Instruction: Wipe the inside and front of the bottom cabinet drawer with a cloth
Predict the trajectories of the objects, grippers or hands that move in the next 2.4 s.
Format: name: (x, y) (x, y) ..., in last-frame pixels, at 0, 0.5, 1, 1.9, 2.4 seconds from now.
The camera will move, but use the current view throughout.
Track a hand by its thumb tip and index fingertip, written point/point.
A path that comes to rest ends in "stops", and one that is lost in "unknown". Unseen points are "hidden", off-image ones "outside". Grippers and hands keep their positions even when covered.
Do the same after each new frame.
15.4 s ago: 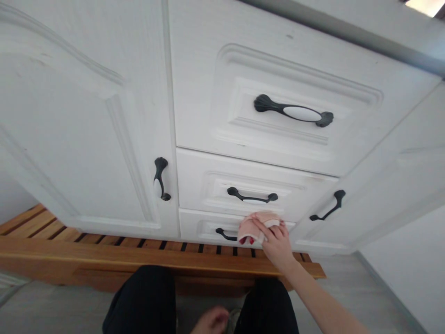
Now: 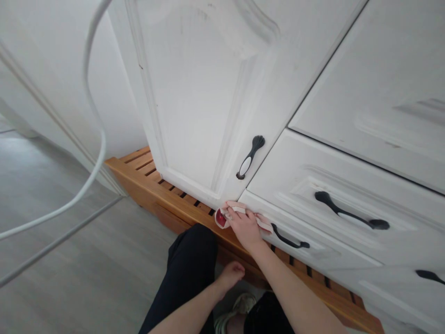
pink cloth with red pattern: (240, 216) (280, 221) (380, 279) (252, 226) (353, 291)
right hand: (231, 221)/(226, 219) (276, 226)/(271, 223) (362, 277)/(374, 270) (240, 232)/(234, 224) (339, 290)/(322, 281)

